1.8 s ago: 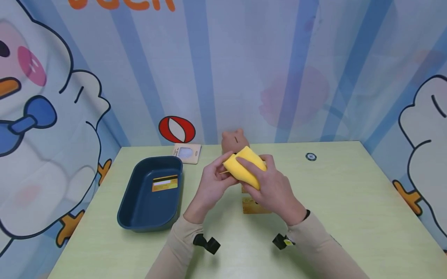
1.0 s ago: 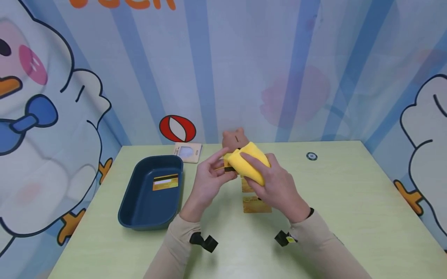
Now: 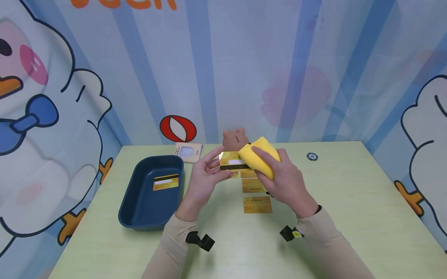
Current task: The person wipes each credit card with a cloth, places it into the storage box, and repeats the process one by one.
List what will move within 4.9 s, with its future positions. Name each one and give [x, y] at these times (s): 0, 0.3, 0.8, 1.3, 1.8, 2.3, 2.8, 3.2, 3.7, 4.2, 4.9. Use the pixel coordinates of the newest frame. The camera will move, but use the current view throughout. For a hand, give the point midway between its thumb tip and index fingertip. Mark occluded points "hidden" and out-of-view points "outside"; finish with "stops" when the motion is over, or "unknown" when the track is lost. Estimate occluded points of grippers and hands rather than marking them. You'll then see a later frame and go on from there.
gold credit card: [234, 161] [232, 163] [209, 164] [180, 162] [163, 163] [162, 179] [167, 181] stops
left hand: [226, 156] [223, 159] [202, 161] [177, 157] [162, 159] [161, 173] [164, 176] [163, 175] [164, 173] [171, 165] [215, 163]

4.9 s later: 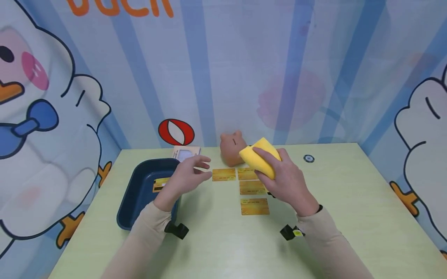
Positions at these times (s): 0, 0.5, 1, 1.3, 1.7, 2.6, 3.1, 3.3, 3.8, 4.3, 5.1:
yellow cloth: [261, 157] [261, 156] [260, 157] [260, 157] [261, 157] [261, 157] [260, 157] [260, 158] [256, 160] [250, 164] [244, 169]
gold credit card: [224, 174] [224, 174] [224, 174] [224, 174] [226, 177] [222, 177] [218, 178] [220, 175] [231, 170] [237, 174] hidden
left hand: [212, 165] [225, 167] [221, 168] [219, 169] [220, 171] [218, 176] [215, 174] [218, 172] [227, 166] [235, 169] [236, 167]
right hand: [253, 160] [253, 160] [253, 160] [253, 160] [253, 160] [253, 161] [252, 161] [252, 161] [250, 163] [244, 168] [238, 173]

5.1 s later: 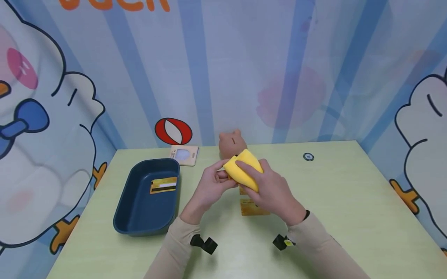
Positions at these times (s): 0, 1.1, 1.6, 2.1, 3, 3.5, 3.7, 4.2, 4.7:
yellow cloth: [244, 169] [251, 164] [253, 162] [261, 159] [266, 155] [265, 155] stops
left hand: [236, 167] [224, 159] [218, 156] [216, 155] [223, 162] [226, 165] stops
right hand: [238, 173] [244, 168] [247, 167] [253, 163] [258, 158] [257, 159] stops

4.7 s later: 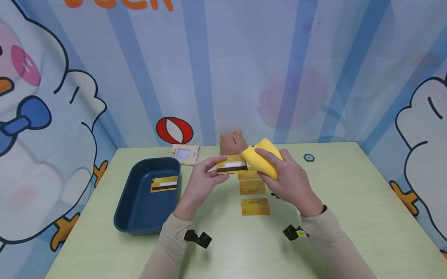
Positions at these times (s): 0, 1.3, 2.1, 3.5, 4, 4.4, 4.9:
yellow cloth: [263, 157] [243, 170] [243, 169] [256, 160] [261, 158] stops
gold credit card: [231, 164] hidden [228, 165] [229, 163] [229, 163] [228, 163] [210, 164]
left hand: [227, 163] [234, 166] [233, 164] [223, 157] [222, 158] [221, 158] [205, 159]
right hand: [255, 161] [236, 175] [237, 174] [250, 165] [254, 162] stops

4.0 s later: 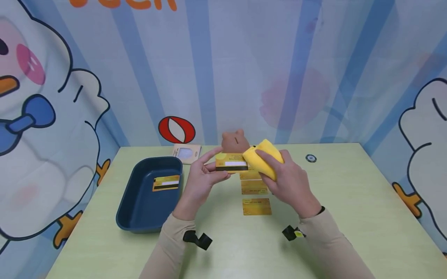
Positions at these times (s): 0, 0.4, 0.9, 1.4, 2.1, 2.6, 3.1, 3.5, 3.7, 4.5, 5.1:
gold credit card: [231, 163] [230, 162] [212, 164] [170, 164] [162, 191] [165, 195] [164, 198] stops
left hand: [224, 158] [223, 158] [207, 159] [169, 160] [161, 184] [164, 187] [162, 187] [162, 184] [166, 178] [224, 172] [244, 182]

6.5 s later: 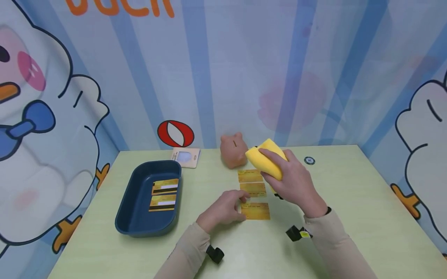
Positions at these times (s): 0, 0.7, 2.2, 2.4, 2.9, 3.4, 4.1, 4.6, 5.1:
yellow cloth: [266, 158] [266, 158] [262, 161] [258, 162] [247, 174] [245, 173] [243, 172] [249, 169] [255, 166]
gold credit card: [256, 211] [255, 210] [246, 186] [244, 182] hidden hidden hidden [230, 172] [230, 169]
left hand: [246, 202] [245, 205] [237, 181] [236, 177] [236, 173] [239, 171] [236, 169] [230, 165] [225, 162]
right hand: [259, 161] [259, 161] [255, 164] [251, 167] [241, 179] [237, 179] [236, 178] [244, 174] [249, 171]

